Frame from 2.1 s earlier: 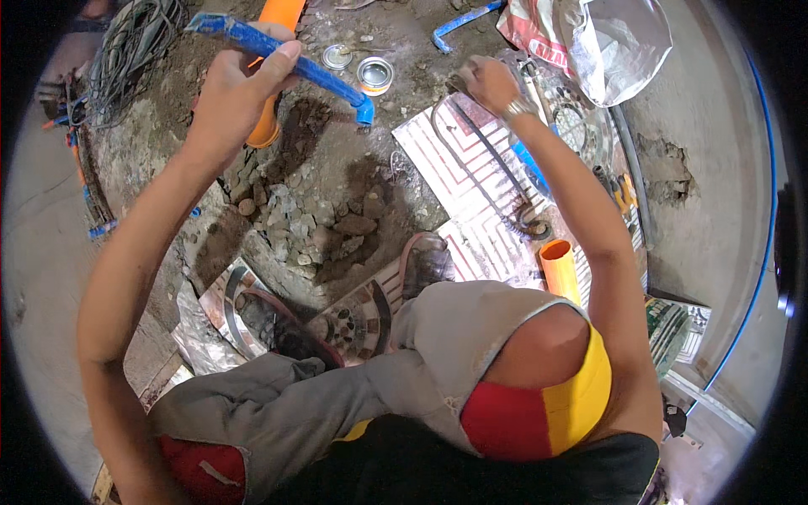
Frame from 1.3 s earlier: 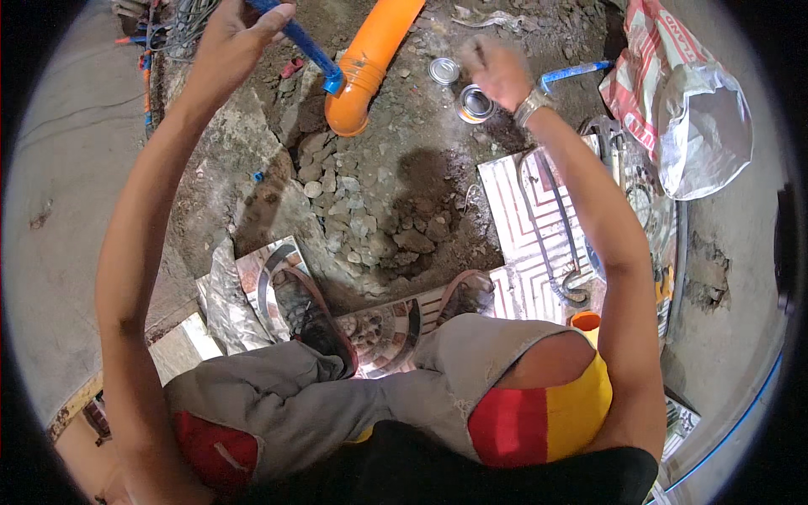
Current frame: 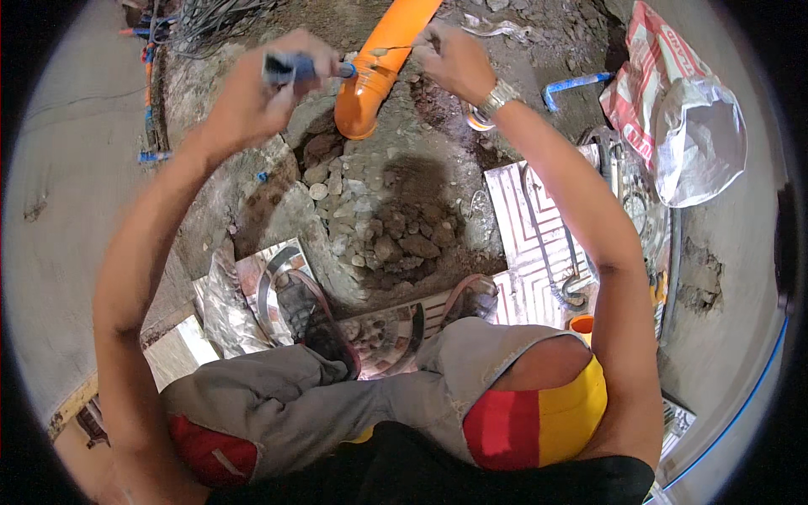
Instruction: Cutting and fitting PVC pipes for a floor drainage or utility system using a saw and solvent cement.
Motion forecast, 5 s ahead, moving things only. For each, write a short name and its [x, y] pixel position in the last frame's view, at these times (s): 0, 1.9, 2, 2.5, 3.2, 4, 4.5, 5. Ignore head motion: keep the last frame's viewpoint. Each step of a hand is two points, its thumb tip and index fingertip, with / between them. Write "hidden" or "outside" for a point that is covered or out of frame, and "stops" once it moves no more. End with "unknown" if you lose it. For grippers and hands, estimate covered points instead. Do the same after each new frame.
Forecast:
long blue PVC pipe with elbow: [307, 67] [317, 37] [318, 31] [335, 27] [338, 121] [325, 97] [330, 32] [329, 48]
thin cement applicator stick: [395, 49] [379, 64] [372, 73] [366, 80] [376, 37] [371, 68] [353, 101] [384, 66]
left hand: [308, 83]/[328, 68] [320, 47]/[320, 32] [325, 34]/[321, 18] [339, 27]/[340, 3] [318, 167]/[341, 148] [306, 114]/[338, 104] [341, 33]/[338, 19] [338, 50]/[339, 34]
right hand: [419, 47]/[425, 46] [398, 71]/[396, 71] [389, 89]/[388, 87] [383, 87]/[382, 84] [381, 33]/[379, 33] [392, 66]/[396, 66] [370, 115]/[375, 113] [401, 77]/[404, 76]

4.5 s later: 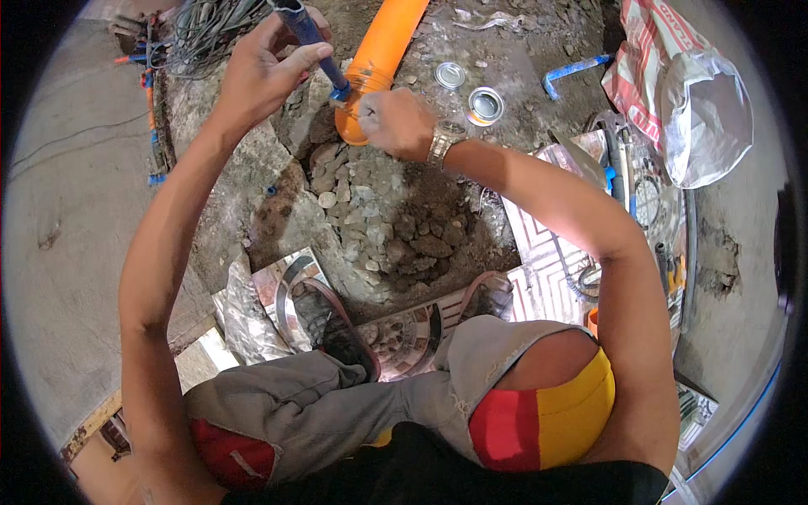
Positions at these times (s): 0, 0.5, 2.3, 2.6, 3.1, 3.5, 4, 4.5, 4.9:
long blue PVC pipe with elbow: [316, 48] [319, 63] outside outside outside outside [159, 179] [149, 186] [122, 194]
thin cement applicator stick: [351, 111] [378, 73] hidden hidden hidden hidden hidden hidden hidden
left hand: [326, 47]/[322, 34] [327, 64]/[327, 48] unknown
right hand: [369, 123]/[374, 120] [395, 82]/[399, 81] unknown

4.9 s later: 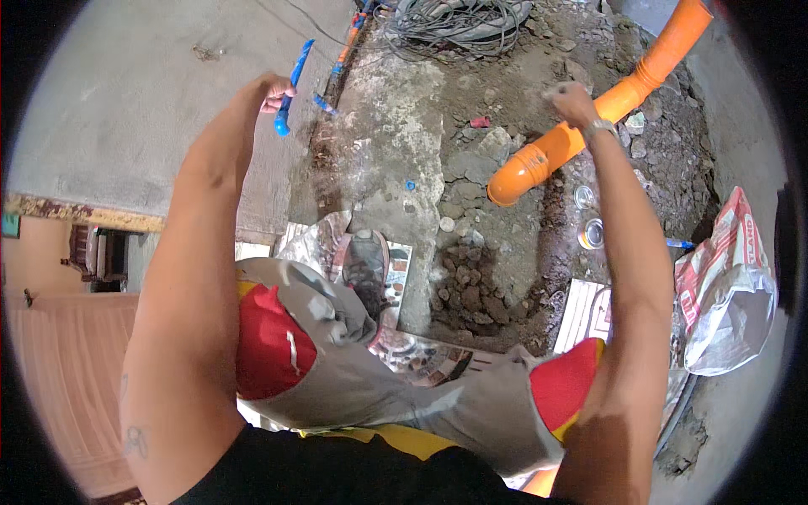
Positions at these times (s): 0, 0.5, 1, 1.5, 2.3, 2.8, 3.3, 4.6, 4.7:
long blue PVC pipe with elbow: [293, 83] [347, 72] [353, 75] [353, 73] [351, 74] [351, 74] [351, 73] [398, 91] [418, 95]
left hand: [296, 95]/[292, 94] [350, 79]/[347, 83] [356, 84]/[347, 85] [353, 83]/[347, 84] [351, 86]/[346, 84] [352, 85]/[347, 82] [351, 85]/[347, 81] [381, 101]/[391, 91] [396, 105]/[405, 92]
right hand: [542, 97]/[551, 105] [648, 192]/[654, 197] [453, 230]/[464, 224] [481, 255]/[478, 242] [487, 248]/[496, 242] [484, 251]/[495, 240] [480, 242]/[490, 235] [606, 224]/[606, 217] [608, 224]/[608, 217]

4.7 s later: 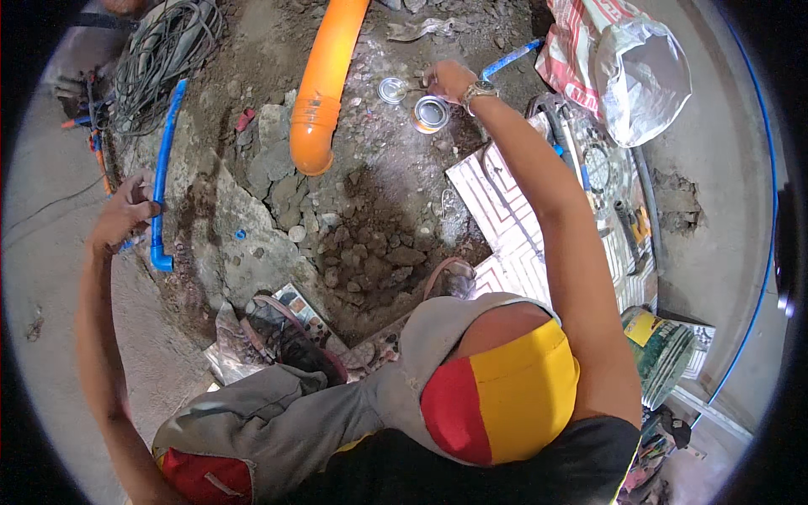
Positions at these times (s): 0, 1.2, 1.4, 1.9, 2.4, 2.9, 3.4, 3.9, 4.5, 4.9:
long blue PVC pipe with elbow: [162, 174] [169, 168] [168, 167] [174, 159] [175, 162] [172, 156] [175, 150] [174, 147] [178, 146] [159, 141]
round metal can lid: [393, 90] [393, 90] [393, 90] [393, 90] [413, 88] [433, 86] [434, 111] [427, 111] [433, 97] [429, 91]
thin cement applicator stick: [423, 80] [375, 69] [366, 56] [371, 56] [380, 51] [424, 63] [452, 85] [440, 81] [433, 81] [398, 68]
left hand: [153, 207]/[154, 182] [165, 201]/[162, 180] [166, 200]/[163, 179] [171, 196]/[168, 175] [171, 200]/[167, 174] [170, 187]/[164, 165] [171, 183]/[167, 159] [170, 180]/[163, 163] [172, 180]/[168, 158] [157, 168]/[153, 151]
right hand: [432, 88]/[427, 82] [390, 101]/[389, 84] [383, 84]/[380, 72] [393, 91]/[378, 58] [392, 102]/[378, 65] [413, 95]/[429, 65] [432, 126]/[444, 101] [423, 127]/[436, 101] [431, 114]/[435, 106] [420, 109]/[416, 98]

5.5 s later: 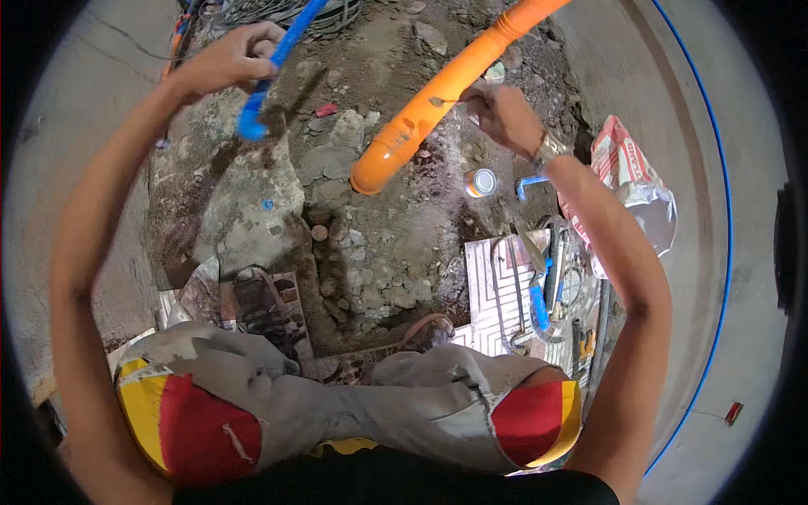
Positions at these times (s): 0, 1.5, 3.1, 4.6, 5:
long blue PVC pipe with elbow: [280, 53] [250, 107] [273, 101] [248, 124] [231, 110]
hacksaw: [509, 293] [509, 293] [509, 293] [509, 293] [575, 221]
left hand: [272, 83]/[280, 63] [252, 134]/[254, 118] [271, 129]/[276, 114] [234, 127]/[246, 121] [228, 100]/[228, 106]
right hand: [477, 109]/[469, 102] [419, 118]/[420, 107] [494, 182]/[494, 181] [518, 349]/[527, 341] [585, 310]/[597, 288]

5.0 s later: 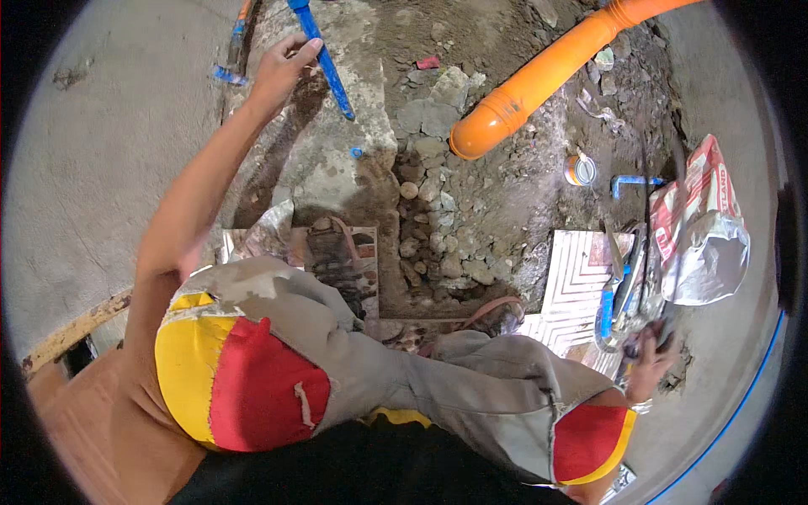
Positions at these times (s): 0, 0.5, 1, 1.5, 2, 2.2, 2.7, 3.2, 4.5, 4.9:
long blue PVC pipe with elbow: [322, 56] [304, 52] [304, 62] [287, 67] [291, 72] [299, 73] [294, 73] [298, 70] [293, 73] [302, 64]
hacksaw: [663, 240] [386, 36] [351, 64] [325, 72] [324, 74] [352, 49] [336, 70] [351, 52] [323, 57] [353, 53]
left hand: [319, 44]/[319, 50] [306, 50]/[302, 55] [303, 59]/[296, 64] [294, 64]/[288, 65] [301, 70]/[293, 65] [307, 71]/[299, 67] [305, 76]/[298, 70] [307, 70]/[303, 61] [298, 74]/[297, 64] [306, 64]/[305, 57]
right hand: [649, 334]/[665, 314] [390, 86]/[398, 95] [351, 112]/[355, 119] [329, 115]/[333, 126] [335, 122]/[344, 124] [353, 96]/[363, 95] [336, 115]/[345, 118] [351, 98]/[363, 93] [329, 111]/[340, 112] [346, 102]/[360, 97]

